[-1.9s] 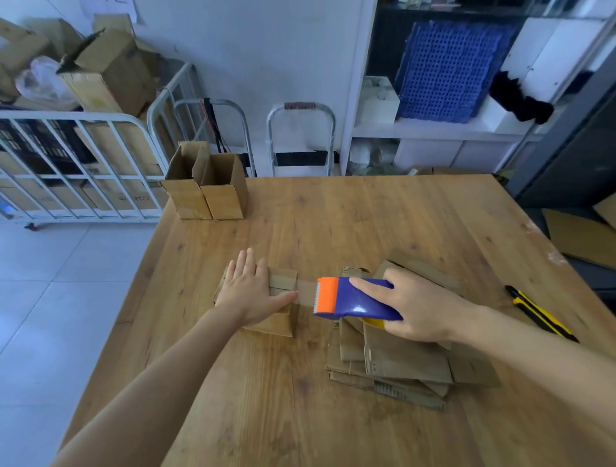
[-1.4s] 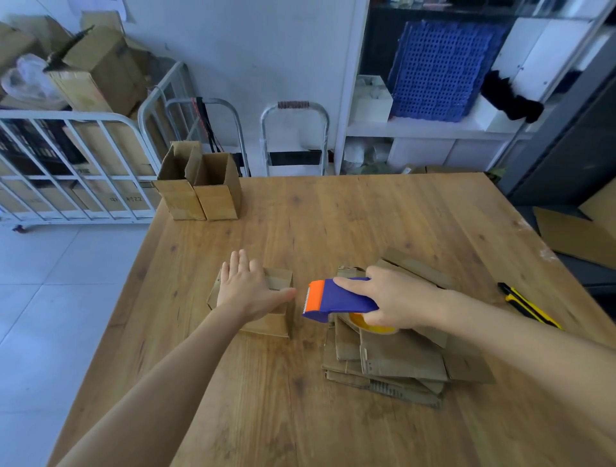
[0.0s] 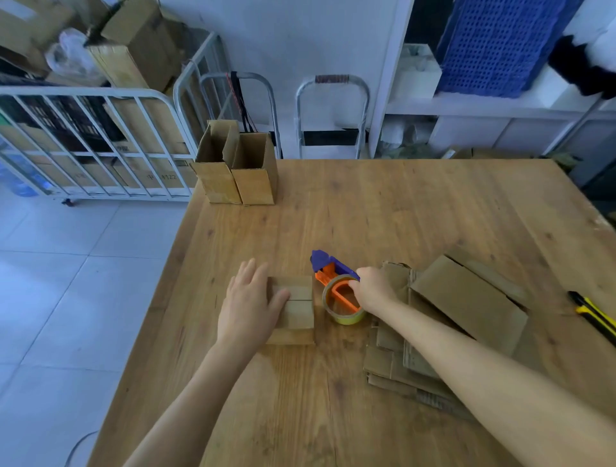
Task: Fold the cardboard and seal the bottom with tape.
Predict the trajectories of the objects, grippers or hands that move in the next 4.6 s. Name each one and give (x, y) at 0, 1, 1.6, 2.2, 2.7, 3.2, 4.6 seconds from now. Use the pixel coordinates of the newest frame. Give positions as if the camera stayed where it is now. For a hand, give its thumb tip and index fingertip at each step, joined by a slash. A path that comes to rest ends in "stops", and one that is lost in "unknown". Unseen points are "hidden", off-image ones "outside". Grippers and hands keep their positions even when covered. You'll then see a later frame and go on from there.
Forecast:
small brown cardboard box: (281, 310) (275, 314) (272, 300) (258, 250) (294, 189) (291, 168) (289, 168)
left hand: (285, 283)/(264, 260) (245, 313)/(211, 292) (240, 360)/(218, 307) (222, 296)/(212, 255) (233, 231)/(232, 198) (220, 218)/(226, 188) (429, 290)/(421, 265)
right hand: (350, 279)/(354, 289) (306, 313)/(311, 301) (298, 318)/(298, 270) (249, 269)/(276, 221) (272, 195)/(317, 171) (268, 172)/(311, 150) (503, 294)/(510, 282)

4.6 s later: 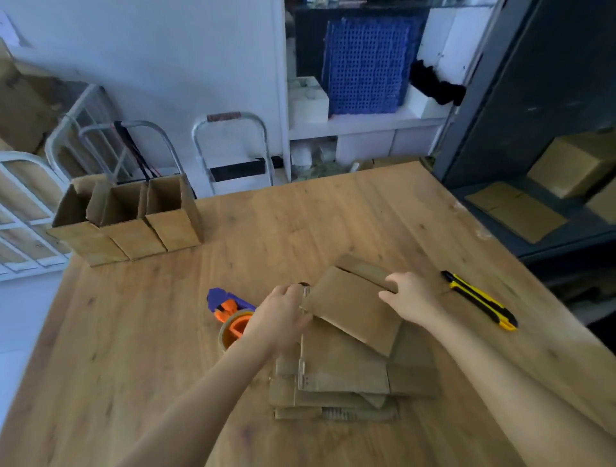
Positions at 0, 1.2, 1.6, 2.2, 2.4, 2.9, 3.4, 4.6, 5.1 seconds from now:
small brown cardboard box: (354, 303) (274, 282) (129, 358) (135, 395) (140, 391) (138, 389) (138, 391) (127, 407) (129, 402)
left hand: (311, 307)/(303, 283) (228, 284)/(205, 232) (81, 371)/(45, 332) (72, 406)/(85, 403) (88, 399)/(95, 373) (94, 396)/(92, 354) (96, 394)/(112, 367) (104, 421)/(112, 360) (119, 410)/(112, 358)
right hand: (380, 291)/(388, 278) (295, 296)/(316, 238) (148, 397)/(181, 313) (150, 398)/(161, 341) (165, 355)/(182, 330) (169, 364)/(180, 335) (168, 367)/(175, 345) (242, 313)/(242, 299) (242, 314)/(252, 308)

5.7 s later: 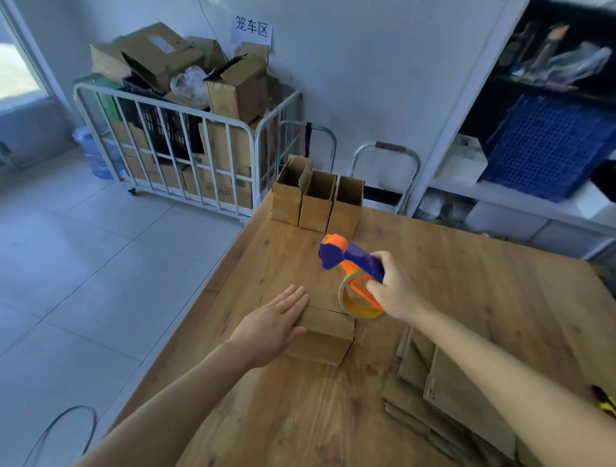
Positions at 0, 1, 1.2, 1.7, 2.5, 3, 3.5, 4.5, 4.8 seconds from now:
blue and orange tape dispenser: (356, 272) (352, 282) (352, 283) (348, 285) (345, 287) (364, 302) (354, 303) stops
small brown cardboard box: (319, 333) (309, 328) stops
left hand: (307, 323)/(308, 287) (320, 257)/(327, 271) (317, 259)/(319, 270) (314, 271)/(315, 276) (298, 287)/(299, 290) (283, 279)/(276, 285) (292, 311)/(272, 282) (263, 284)/(262, 294) (278, 289)/(273, 302)
right hand: (362, 278)/(364, 259) (361, 295)/(364, 264) (359, 297)/(363, 264) (355, 299)/(357, 266) (347, 300)/(345, 263) (367, 314)/(367, 280) (353, 312)/(357, 269) (354, 316)/(353, 271) (356, 318)/(354, 273)

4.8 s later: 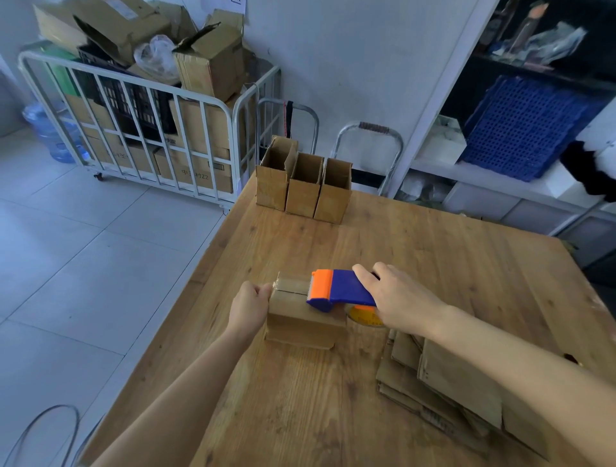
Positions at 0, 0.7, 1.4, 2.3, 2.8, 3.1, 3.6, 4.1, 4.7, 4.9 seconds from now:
blue and orange tape dispenser: (348, 293) (347, 291) (348, 294) (375, 325) (399, 337) (394, 340) (371, 334) (364, 382) (350, 389) (350, 389)
small brown cardboard box: (304, 314) (305, 316) (310, 317) (311, 307) (318, 314) (321, 313) (313, 314) (317, 315) (312, 313) (305, 309)
left hand: (269, 280)/(265, 293) (311, 319)/(294, 264) (311, 328)/(313, 263) (296, 316)/(313, 260) (342, 317)/(321, 268) (354, 305)/(320, 271) (347, 305)/(316, 271) (345, 294)/(318, 269) (323, 284)/(287, 274) (313, 280)/(282, 287)
right hand: (352, 306)/(349, 260) (351, 304)/(351, 258) (356, 313)/(352, 263) (389, 343)/(381, 299) (417, 365)/(415, 311) (409, 362)/(400, 314) (379, 337)/(387, 331) (373, 373)/(370, 360) (361, 323)/(352, 328) (342, 305)/(332, 311)

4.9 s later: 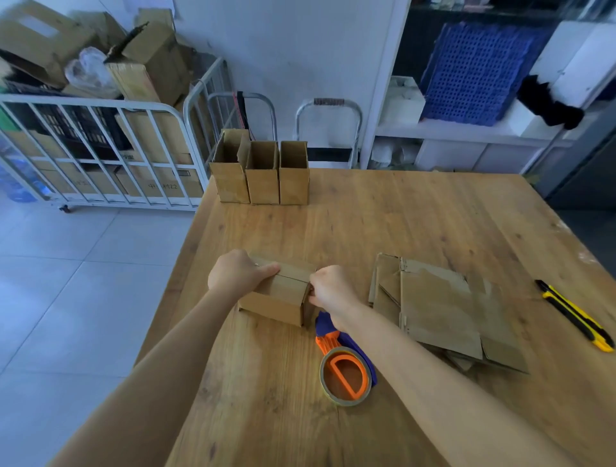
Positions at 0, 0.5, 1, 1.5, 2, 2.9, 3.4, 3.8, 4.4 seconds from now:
small brown cardboard box: (275, 292) (272, 268) (286, 258) (283, 255) (355, 227) (324, 169) stops
left hand: (280, 262)/(250, 276) (245, 239)/(231, 243) (261, 292)/(230, 248) (262, 287)/(247, 237) (294, 256)/(287, 209) (280, 202)/(280, 172) (303, 212)/(296, 176) (377, 256)/(366, 219) (419, 291)/(403, 279)
right hand: (311, 280)/(303, 288) (298, 251)/(302, 253) (315, 277)/(326, 250) (308, 264)/(304, 225) (356, 236)/(378, 210) (313, 166)/(341, 160) (330, 178)/(353, 159) (423, 241)/(437, 223) (489, 288)/(502, 283)

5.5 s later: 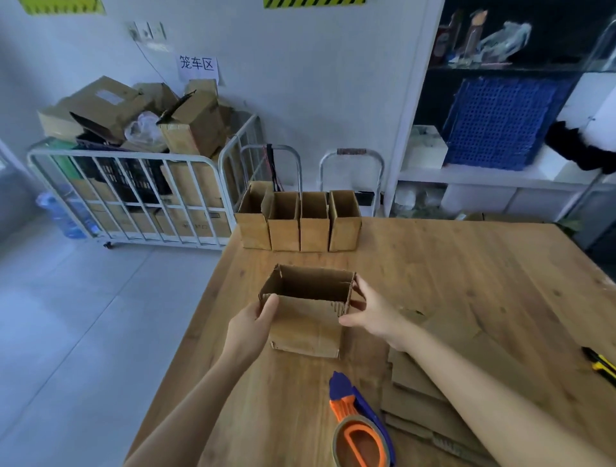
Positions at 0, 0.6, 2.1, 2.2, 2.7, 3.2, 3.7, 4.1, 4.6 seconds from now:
blue and orange tape dispenser: (358, 426) (358, 426) (358, 426) (358, 426) (358, 426) (358, 426) (358, 426) (359, 428) (368, 414)
cardboard box with old tape marks: (308, 311) (322, 308) (328, 301) (328, 302) (326, 301) (324, 306) (323, 314) stops
left hand: (274, 293)/(277, 312) (297, 324)/(290, 278) (320, 307)/(306, 275) (320, 307)/(307, 276) (312, 288)/(310, 245) (306, 310)/(312, 275) (293, 316)/(310, 283) (290, 321)/(308, 284) (290, 323)/(307, 286)
right hand: (337, 320)/(353, 272) (345, 300)/(360, 276) (368, 310)/(353, 279) (355, 320)/(347, 286) (351, 285)/(353, 247) (340, 312)/(345, 285) (346, 320)/(346, 289) (363, 419)/(374, 413) (377, 412)/(382, 395)

